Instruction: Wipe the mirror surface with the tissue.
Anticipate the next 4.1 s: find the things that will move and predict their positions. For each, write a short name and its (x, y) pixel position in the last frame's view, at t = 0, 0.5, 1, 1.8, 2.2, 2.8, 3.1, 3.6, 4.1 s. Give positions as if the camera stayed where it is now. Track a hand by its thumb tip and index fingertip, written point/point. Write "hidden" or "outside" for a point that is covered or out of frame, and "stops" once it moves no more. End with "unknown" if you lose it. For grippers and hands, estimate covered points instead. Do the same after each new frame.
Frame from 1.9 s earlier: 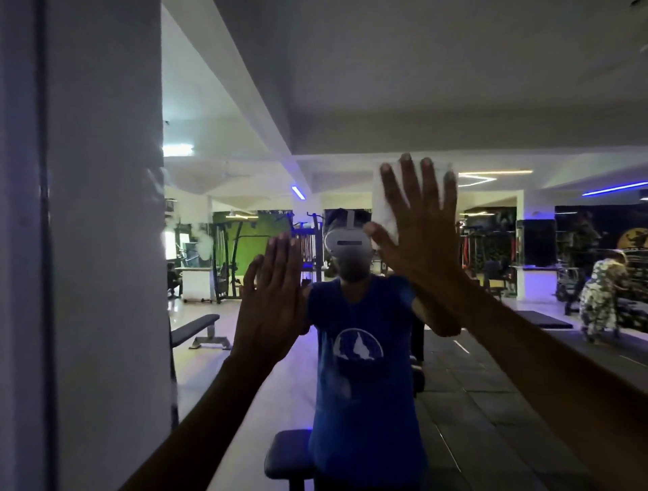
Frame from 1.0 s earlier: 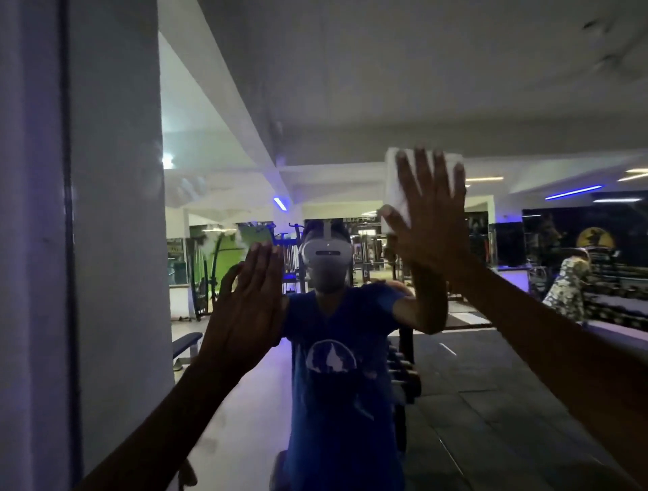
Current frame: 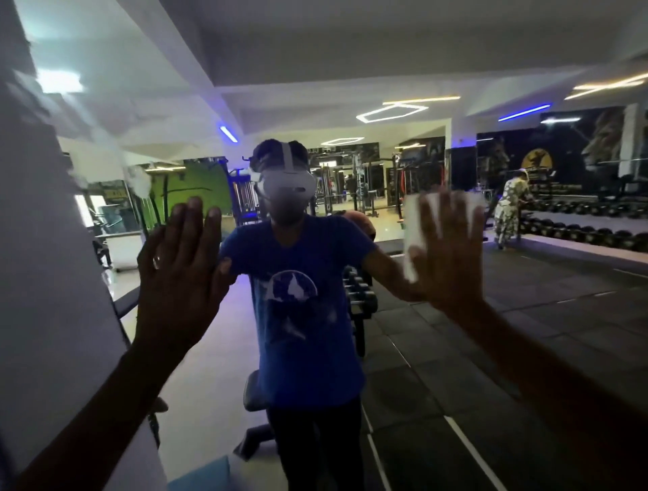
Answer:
folded white tissue: (442, 236) (408, 284) (250, 144) outside (363, 9) (318, 16) (287, 11) outside outside
left hand: (223, 256)/(206, 209) (271, 288)/(265, 245) (60, 198)/(68, 187) outside (54, 62)/outside (125, 79)/(113, 21) (105, 67)/(112, 29) outside outside
right hand: (415, 238)/(433, 195) (383, 290)/(388, 247) (216, 153)/(206, 88) (94, 18)/outside (332, 3)/outside (264, 38)/outside (258, 46)/outside (171, 18)/outside outside

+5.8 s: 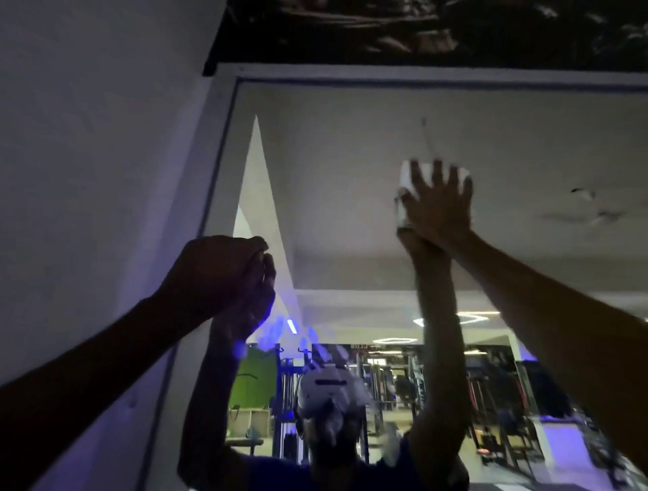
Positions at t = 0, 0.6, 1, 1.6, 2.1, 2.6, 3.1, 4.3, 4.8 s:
folded white tissue: (432, 196) (391, 183) (337, 191) (278, 147) (279, 130) (302, 175) (416, 202) (389, 268) (371, 313)
left hand: (259, 249)/(258, 250) (252, 235)/(246, 211) (306, 190)/(305, 171) (303, 154)/(275, 151) (308, 136)/(286, 114) (326, 176)/(310, 152) (443, 217)/(450, 184) (419, 284)/(415, 242) (389, 337)/(408, 299)
right hand: (393, 194)/(404, 172) (377, 174)/(395, 175) (353, 187)/(358, 161) (385, 209)/(403, 178) (385, 210)/(405, 179) (387, 217)/(405, 185) (432, 257)/(460, 215) (440, 306)/(468, 259) (441, 321)/(470, 272)

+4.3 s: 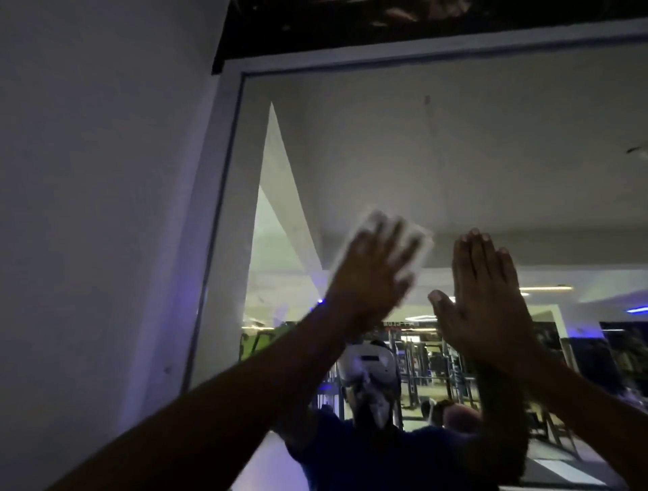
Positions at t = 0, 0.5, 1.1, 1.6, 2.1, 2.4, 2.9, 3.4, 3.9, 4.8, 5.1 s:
folded white tissue: (384, 253) (366, 296) (282, 226) (427, 252) (490, 274) (520, 288) (364, 265) (400, 389) (277, 310) (337, 353) (337, 343)
left hand: (411, 268)/(409, 227) (383, 318)/(400, 282) (313, 216)/(299, 184) (461, 258)/(449, 220) (523, 295)/(530, 257) (552, 307)/(562, 269) (404, 267)/(381, 233) (435, 426)/(445, 368) (286, 312)/(273, 277) (360, 368)/(360, 324) (361, 356)/(363, 310)
right hand: (434, 288)/(465, 241) (434, 302)/(467, 254) (483, 339)/(509, 280) (509, 351)/(564, 306) (546, 370)/(591, 313) (544, 369)/(593, 312) (531, 392)/(573, 327) (442, 399)/(477, 327) (405, 410)/(430, 334) (409, 411)/(434, 338) (409, 414)/(434, 340)

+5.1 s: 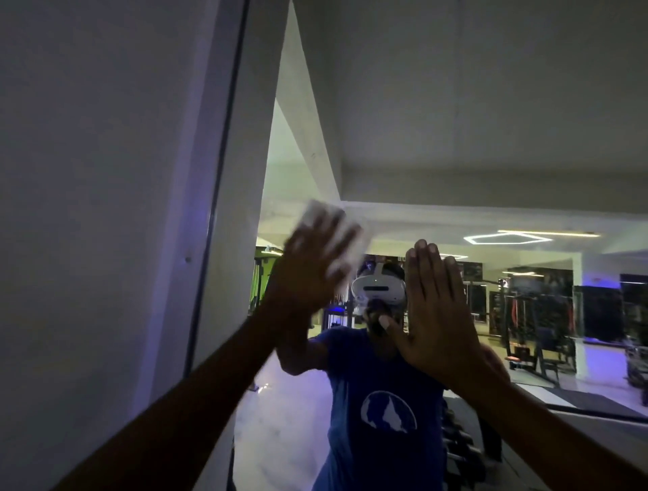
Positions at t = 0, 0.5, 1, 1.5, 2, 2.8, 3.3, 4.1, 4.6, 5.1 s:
folded white tissue: (327, 246) (286, 243) (299, 257) (367, 286) (278, 283) (282, 278) (284, 275) (271, 276) (236, 280) (252, 157)
left hand: (347, 259)/(353, 220) (309, 243)/(291, 210) (334, 255)/(313, 216) (394, 296)/(403, 260) (296, 271)/(269, 240) unknown
right hand: (385, 309)/(416, 252) (397, 300)/(416, 254) (426, 311)/(456, 263) (426, 311)/(456, 264) (427, 312)/(456, 263) (396, 346)/(426, 294) (396, 346)/(427, 296) (398, 345)/(428, 298) (332, 318)/(350, 265) (317, 285)/(342, 235)

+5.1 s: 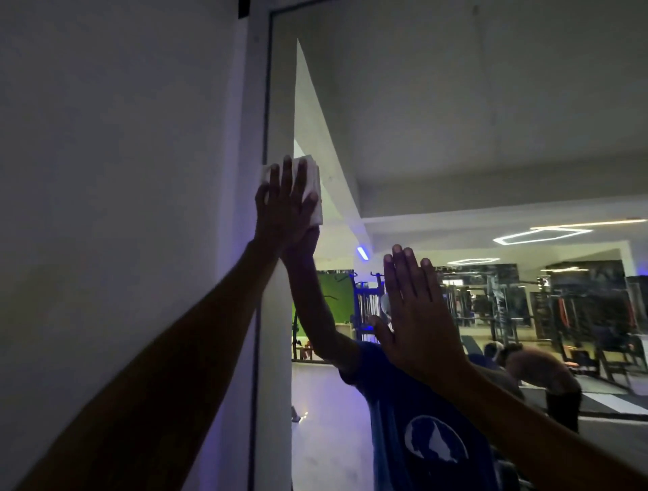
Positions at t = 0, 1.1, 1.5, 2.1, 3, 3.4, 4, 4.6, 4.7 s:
folded white tissue: (292, 192) (291, 345) (295, 345) (314, 351) (406, 298) (439, 284) (628, 342) (538, 275) outside
left hand: (306, 189)/(293, 167) (315, 350)/(298, 311) (316, 350)/(294, 312) (334, 329)/(301, 305) (453, 292)/(413, 267) (471, 272)/(428, 246) outside (576, 260)/(528, 229) outside
right hand: (375, 312)/(392, 258) (366, 266)/(390, 215) (404, 363)/(421, 308) (567, 400)/(589, 334) outside outside outside outside outside

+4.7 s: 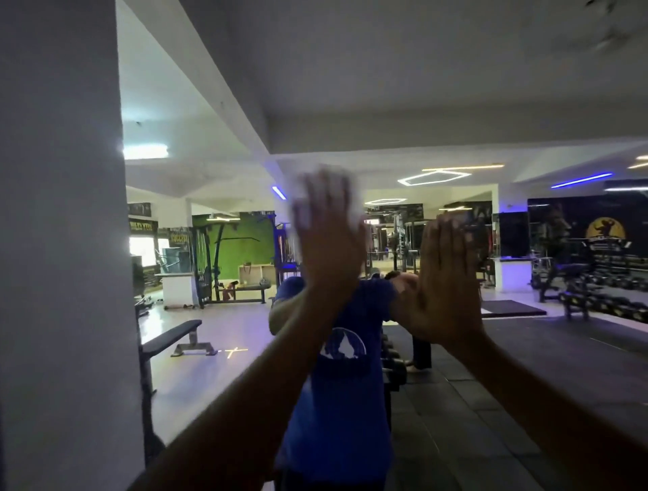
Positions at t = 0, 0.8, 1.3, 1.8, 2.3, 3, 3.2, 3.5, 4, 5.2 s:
folded white tissue: (328, 208) (262, 189) (341, 263) (294, 245) (311, 250) (312, 224) (303, 264) (305, 270) (270, 292) (29, 349)
left hand: (359, 210)/(341, 170) (310, 191)/(279, 159) (364, 273)/(366, 231) (304, 250)/(310, 212) (340, 258)/(330, 217) (341, 232)/(322, 194) (333, 271)/(320, 231) (334, 280)/(320, 239) (292, 305)/(291, 262) (61, 334)/(8, 313)
right hand: (397, 273)/(437, 224) (398, 275)/(437, 226) (391, 280)/(434, 234) (360, 294)/(387, 245) (361, 292)/(392, 245) (362, 292)/(392, 246) (363, 292)/(394, 247) (363, 293)/(394, 248) (337, 296)/(364, 247) (218, 386)/(235, 335)

